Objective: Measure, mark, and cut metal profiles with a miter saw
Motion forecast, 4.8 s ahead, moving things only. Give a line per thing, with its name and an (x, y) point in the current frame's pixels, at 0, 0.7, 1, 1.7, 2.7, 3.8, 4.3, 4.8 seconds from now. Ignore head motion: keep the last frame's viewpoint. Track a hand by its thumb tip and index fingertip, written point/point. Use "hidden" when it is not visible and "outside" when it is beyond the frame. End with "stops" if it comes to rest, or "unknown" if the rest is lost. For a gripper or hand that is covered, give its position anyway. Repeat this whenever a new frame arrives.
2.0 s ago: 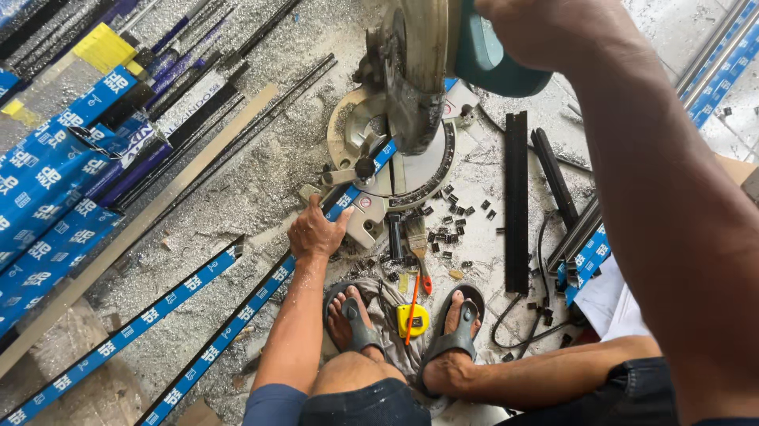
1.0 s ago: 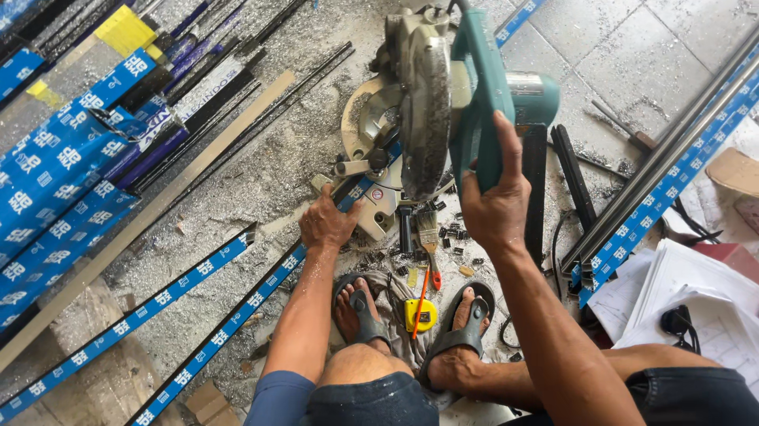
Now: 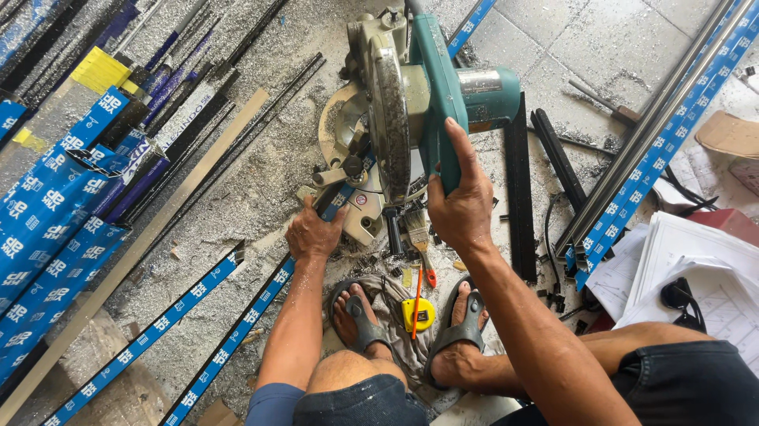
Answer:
teal and beige miter saw: (415, 104) (417, 113) (416, 116) (412, 121) (411, 53) stops
long black metal profile with blue film: (270, 290) (275, 288) (275, 285) (273, 286) (281, 272) (335, 198) (338, 195) (335, 201)
black metal profile with blue film: (471, 24) (471, 24) (471, 24) (471, 24) outside (725, 65) (714, 92) (700, 112)
right hand: (435, 176)/(449, 117) (435, 188)/(447, 144) (433, 193)/(446, 156) (430, 203)/(440, 176) (455, 100)/(458, 105) (615, 178)/(623, 177) (618, 200)/(639, 196) (608, 216)/(664, 212)

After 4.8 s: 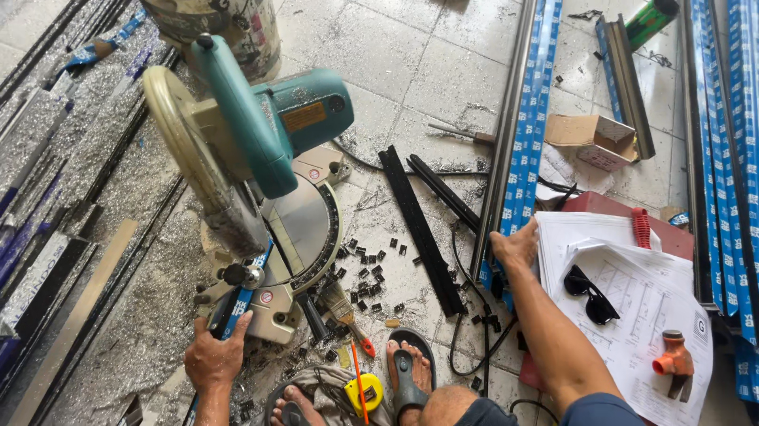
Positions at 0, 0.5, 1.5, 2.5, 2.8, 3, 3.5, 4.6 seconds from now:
long black metal profile with blue film: (237, 310) outside outside outside outside outside outside outside
black metal profile with blue film: (519, 136) (462, 213) stops
left hand: (246, 314)/(212, 323) (224, 335)/(211, 349) (257, 369)/(230, 383) (240, 374)/(236, 376) (250, 365)/(229, 367) (240, 346)/(213, 345) (247, 334)/(221, 329) (243, 326)/(216, 330)
right hand: (495, 235)/(535, 218) (362, 280)/(347, 261) (253, 372)/(230, 346) (201, 377)/(207, 370) (218, 368)/(222, 361) (245, 325)/(232, 322) (252, 316)/(257, 293) (256, 304)/(266, 280)

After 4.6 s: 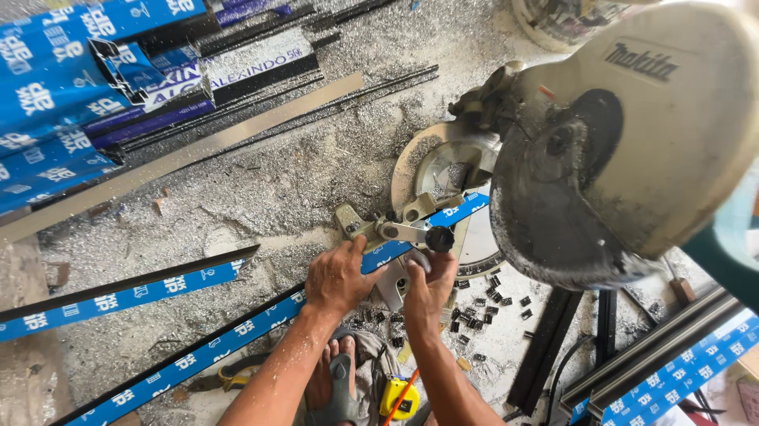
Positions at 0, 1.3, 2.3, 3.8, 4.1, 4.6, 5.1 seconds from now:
teal and beige miter saw: (587, 166) (587, 166) (593, 182) (604, 262) (620, 261) (617, 259) (610, 257)
long black metal profile with blue film: (279, 314) (268, 333) (278, 323) (386, 254) (385, 255) (382, 253) (294, 318)
left hand: (386, 268)/(362, 250) (391, 274)/(369, 244) (399, 271)/(366, 231) (400, 269)/(362, 240) (401, 269)/(362, 241) (402, 272)/(363, 230) (399, 271)/(362, 242)
right hand: (414, 262)/(436, 248) (434, 253)/(450, 245) outside (581, 349)/(675, 333) (582, 350)/(680, 335) (578, 355)/(671, 333) (566, 345)/(652, 332)

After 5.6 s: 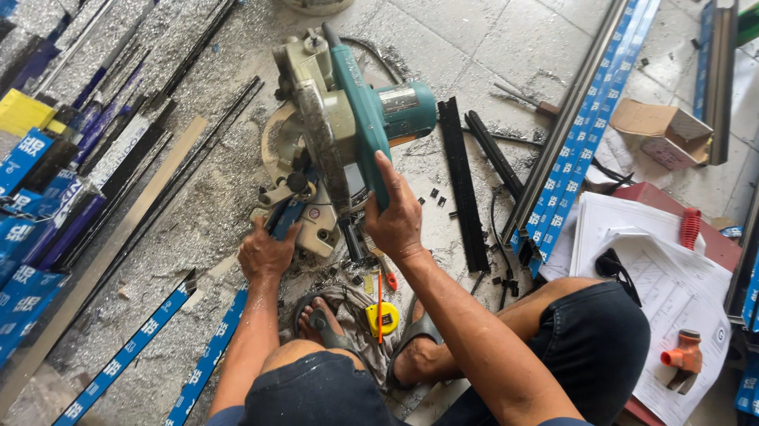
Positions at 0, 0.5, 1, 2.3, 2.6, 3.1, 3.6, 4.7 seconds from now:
teal and beige miter saw: (342, 124) (341, 126) (341, 131) (347, 58) (347, 58) (347, 58) (351, 74) (340, 125)
long black metal profile with blue film: (235, 314) (235, 312) (236, 313) (219, 327) (236, 303) (240, 305) (220, 331) (200, 362)
left hand: (299, 224)/(265, 225) (298, 222)/(266, 224) (293, 226)/(267, 226) (290, 226)/(268, 222) (291, 222)/(268, 219) (295, 224)/(268, 216) (292, 224)/(270, 221) (284, 234)/(262, 230)
right hand: (371, 192)/(377, 152) (375, 197)/(381, 164) (375, 202)/(382, 174) (327, 154)/(345, 137) (432, 159)/(440, 152) outside (342, 74)/outside (368, 193)/(377, 151)

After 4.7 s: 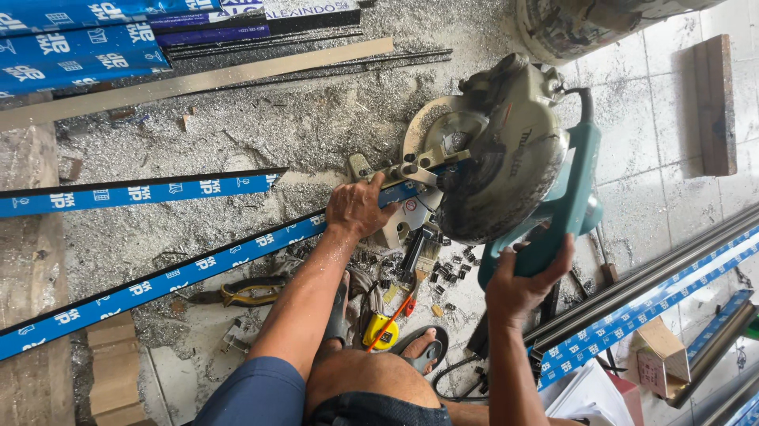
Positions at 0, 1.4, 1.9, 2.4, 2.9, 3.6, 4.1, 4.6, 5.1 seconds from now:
teal and beige miter saw: (516, 166) (566, 153) stops
long black metal profile with blue film: (231, 254) (296, 240) (360, 210) (381, 244) (329, 269) (399, 236) (422, 210) (450, 203) (390, 199)
left hand: (394, 208)/(378, 188) (408, 207)/(372, 174) (368, 224)/(346, 201) (365, 249)/(348, 233) (380, 259)/(362, 236) (404, 255)/(390, 234) (295, 258)/(284, 241) unknown
right hand: (512, 247)/(574, 234) (722, 165)/(720, 133) (449, 179)/(445, 166) (412, 242)/(408, 246) (400, 249)/(405, 231) (441, 226)/(449, 210) (534, 184)/(528, 189) (474, 208)/(479, 179) (492, 213)/(506, 190)

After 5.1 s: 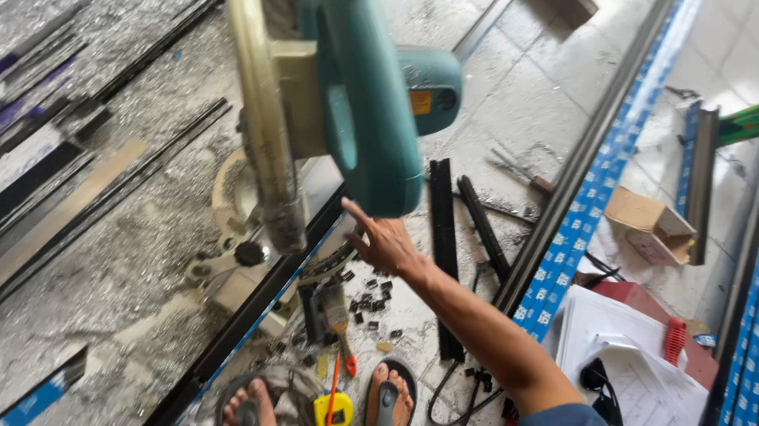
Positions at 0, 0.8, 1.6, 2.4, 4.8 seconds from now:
long black metal profile with blue film: (296, 258) (219, 333) (280, 265) stops
yellow tape measure: (333, 409) (333, 409) (325, 411) outside outside
orange pencil: (332, 392) (332, 392) (323, 413) (476, 220) hidden
left hand: (261, 395)/(248, 398) (215, 367)/(180, 360) (290, 408)/(276, 388) (259, 380)/(257, 376) outside
right hand: (350, 236)/(344, 208) (347, 384)/(321, 392) outside/(306, 397) (431, 247)/(438, 231) (442, 149)/(435, 140)

